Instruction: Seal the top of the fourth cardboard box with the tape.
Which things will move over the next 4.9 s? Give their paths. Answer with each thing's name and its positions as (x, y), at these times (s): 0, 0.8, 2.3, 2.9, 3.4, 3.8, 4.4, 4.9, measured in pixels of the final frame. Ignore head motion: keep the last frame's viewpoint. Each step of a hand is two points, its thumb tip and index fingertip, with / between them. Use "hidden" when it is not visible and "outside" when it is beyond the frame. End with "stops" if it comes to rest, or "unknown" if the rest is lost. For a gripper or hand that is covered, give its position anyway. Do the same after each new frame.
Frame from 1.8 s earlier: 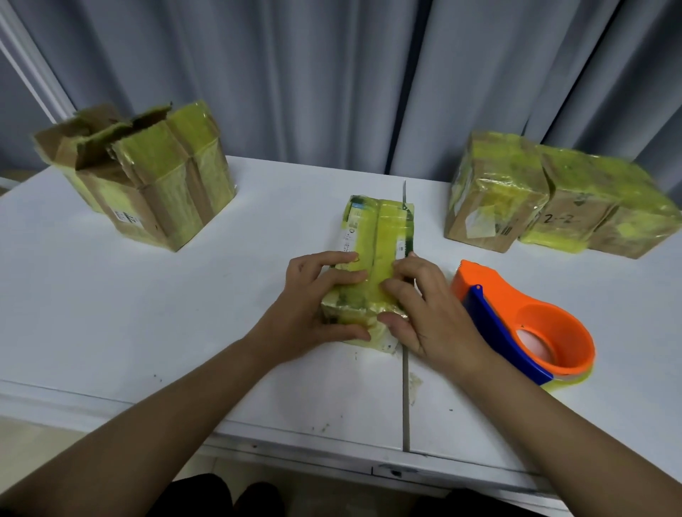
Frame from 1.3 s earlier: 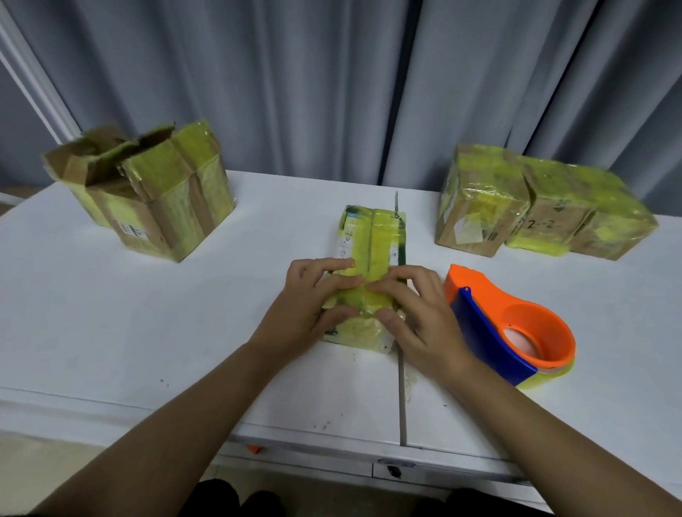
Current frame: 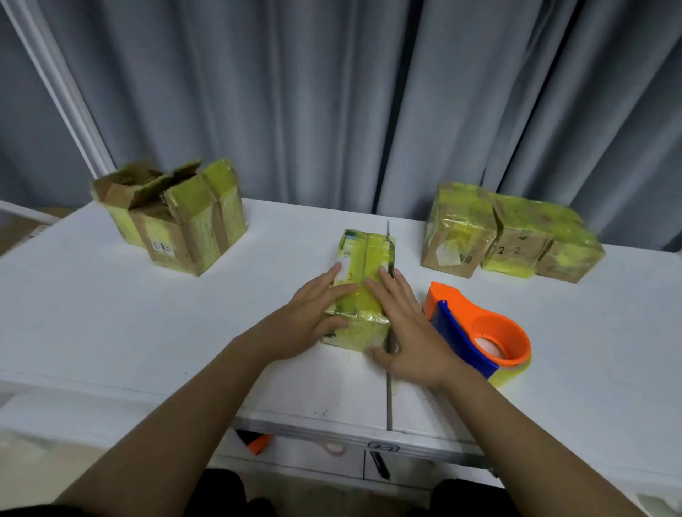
small green-yellow box: (360, 288) (346, 280) (360, 299) (364, 298) (365, 295) (375, 292) stops
orange and blue tape dispenser: (477, 333) (477, 333) (477, 333) (477, 333) (477, 333) (477, 333) (478, 319) (445, 286)
left hand: (347, 319)/(354, 277) (339, 308)/(280, 264) (351, 309)/(335, 272) (353, 306)/(344, 275) (354, 303)/(344, 273) (361, 301)/(352, 271) (369, 295)/(359, 268) (382, 273)/(397, 252)
right hand: (369, 344)/(366, 277) (372, 304)/(381, 256) (400, 334)/(394, 306) (406, 331)/(401, 336) (413, 377)/(382, 366) (399, 381)/(391, 322) (466, 327)/(471, 286) (462, 312)/(454, 274)

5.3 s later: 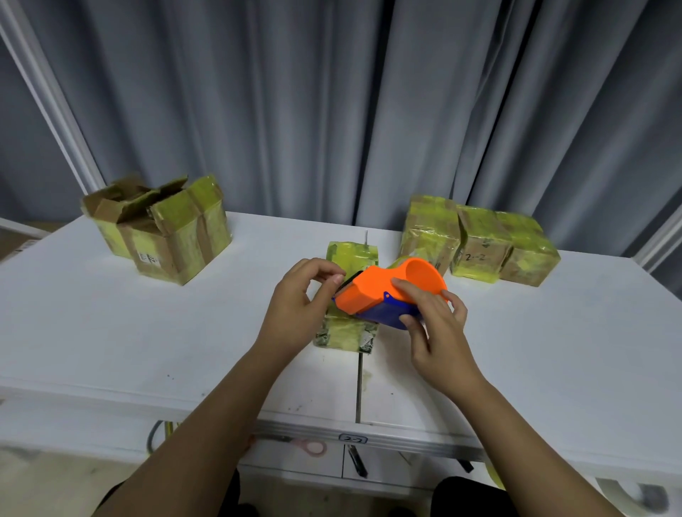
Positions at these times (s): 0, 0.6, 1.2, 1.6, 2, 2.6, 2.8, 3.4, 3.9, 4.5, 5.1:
orange and blue tape dispenser: (390, 292) (398, 294) (450, 337) (429, 326) (415, 315) (411, 311) (410, 312) (412, 313) (420, 315) (414, 335) (445, 360)
left hand: (335, 274)/(345, 274) (344, 260)/(348, 269) (299, 233)/(299, 246) (300, 276)/(294, 288) (302, 287)/(293, 297) (309, 291)/(292, 314) (314, 297)/(295, 323) (309, 326)/(297, 337) (361, 287)/(359, 264) (355, 294)/(365, 277) (369, 305)/(367, 276)
right hand: (407, 311)/(395, 280) (391, 325)/(408, 265) (425, 354)/(440, 277) (406, 336)/(418, 280) (393, 332)/(408, 276) (391, 325)/(402, 278) (389, 325)/(400, 281) (386, 325)/(398, 280) (392, 319)/(399, 284) (410, 326)/(398, 308) (425, 341)/(419, 326)

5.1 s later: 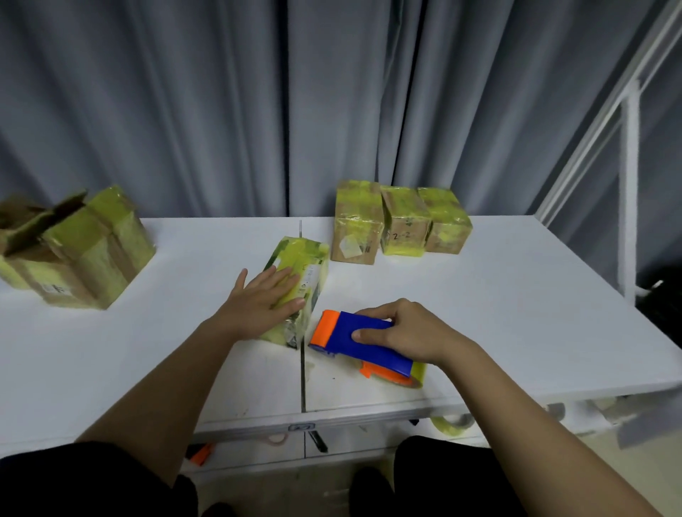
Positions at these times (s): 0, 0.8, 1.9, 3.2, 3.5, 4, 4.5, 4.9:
small green-yellow box: (291, 290) (275, 288) (265, 296) (267, 297) (267, 296) (269, 294) (269, 298) (262, 298)
orange and blue tape dispenser: (368, 345) (354, 320) (406, 305) (377, 307) stops
left hand: (302, 301)/(299, 272) (300, 294)/(302, 274) (287, 297)/(289, 277) (288, 302)/(287, 278) (287, 302)/(290, 278) (285, 294)/(283, 303) (281, 295)/(278, 266) (212, 296)/(216, 266)
right hand: (351, 331)/(347, 315) (333, 311)/(336, 306) (396, 346)/(383, 310) (317, 302)/(323, 278) (313, 315)/(326, 294) (328, 303)/(319, 292) (322, 314)/(303, 311) (303, 302)/(290, 303)

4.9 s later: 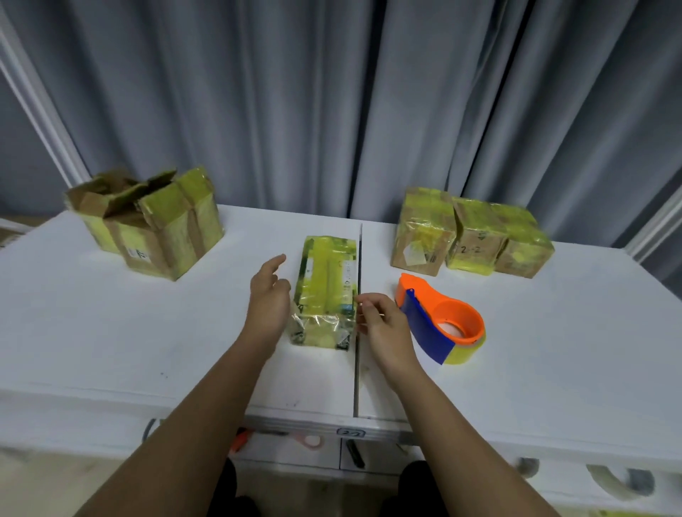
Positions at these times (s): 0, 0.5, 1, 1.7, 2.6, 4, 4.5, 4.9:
small green-yellow box: (325, 291) (325, 294) (332, 289) (335, 284) stops
left hand: (278, 281)/(285, 252) (289, 320)/(290, 315) (297, 314)/(295, 302) (305, 313)/(295, 302) (320, 283)/(328, 277) (329, 307)/(329, 273) (320, 311)/(330, 269) (305, 311)/(321, 279)
right hand: (366, 302)/(354, 300) (366, 313)/(346, 302) (370, 325)/(349, 301) (347, 331)/(343, 297) (344, 293)/(339, 281) (332, 303)/(339, 283) (326, 305)/(333, 287) (328, 315)/(334, 284)

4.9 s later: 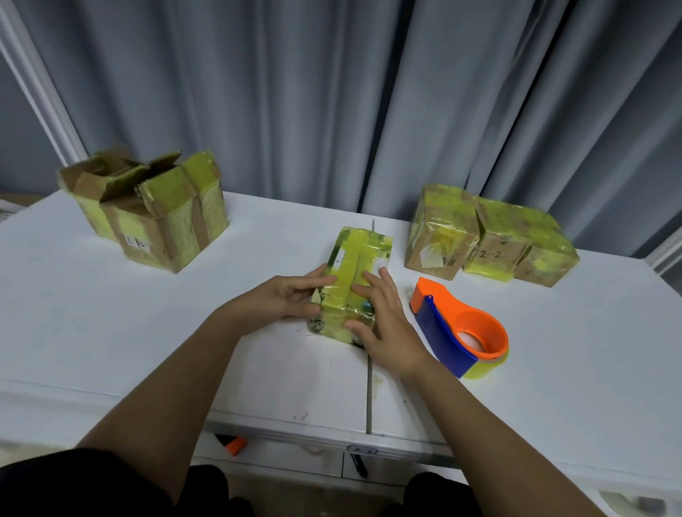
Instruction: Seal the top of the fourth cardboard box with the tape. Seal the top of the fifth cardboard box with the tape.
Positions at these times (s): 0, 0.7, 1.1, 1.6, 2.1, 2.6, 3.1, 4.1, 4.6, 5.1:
small green-yellow box: (352, 285) (352, 266) (375, 228) (399, 224) (387, 218) stops
orange and blue tape dispenser: (460, 329) (460, 329) (460, 329) (460, 329) (460, 329) (460, 329) (460, 329) (460, 329) (457, 320) (447, 248)
brown cardboard box with yellow tape: (167, 213) (167, 213) (167, 213) (167, 213) (169, 209) (164, 216) (298, 281) (339, 306) (343, 305) (351, 320)
left hand: (318, 313)/(336, 279) (335, 289)/(335, 258) (362, 245)/(359, 221) (338, 239)/(341, 232) (138, 209)/(120, 184) (163, 211)/(155, 194) (253, 268)/(258, 252) (318, 285)/(327, 241) (347, 279)/(351, 252) (361, 285)/(351, 261)
right hand: (343, 319)/(349, 285) (385, 297)/(384, 247) (424, 265)/(419, 241) (397, 268)/(385, 254) (251, 254)/(235, 246) (282, 253)/(267, 248) (359, 289)/(402, 238) (396, 294)/(378, 281) (439, 322)/(449, 302) (461, 270)/(462, 230)

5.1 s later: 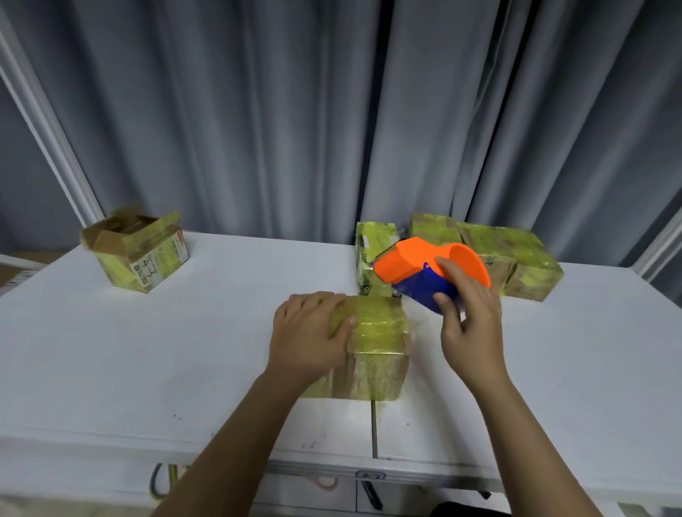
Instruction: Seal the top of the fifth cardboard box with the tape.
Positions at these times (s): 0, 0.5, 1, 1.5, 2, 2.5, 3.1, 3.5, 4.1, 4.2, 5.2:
orange and blue tape dispenser: (432, 274) (406, 276) (403, 276) (408, 277) (407, 294) (424, 314) (425, 279) (429, 274) (441, 290) (442, 292) (437, 294)
left hand: (355, 314)/(346, 293) (347, 270)/(351, 255) (339, 262)/(347, 251) (348, 250)/(360, 243) (329, 233)/(328, 264) (254, 246)/(258, 272) (251, 263)/(231, 266) (284, 303)/(246, 274) (303, 319)/(267, 283) (301, 318)/(271, 280) (301, 317)/(282, 282)
right hand: (444, 294)/(440, 258) (416, 296)/(406, 263) (416, 296)/(412, 258) (430, 298)/(426, 257) (405, 324)/(419, 250) (417, 339)/(417, 255) (405, 280)/(401, 232) (416, 276)/(413, 229) (423, 295)/(416, 253) (425, 296)/(417, 256) (421, 296)/(413, 259)

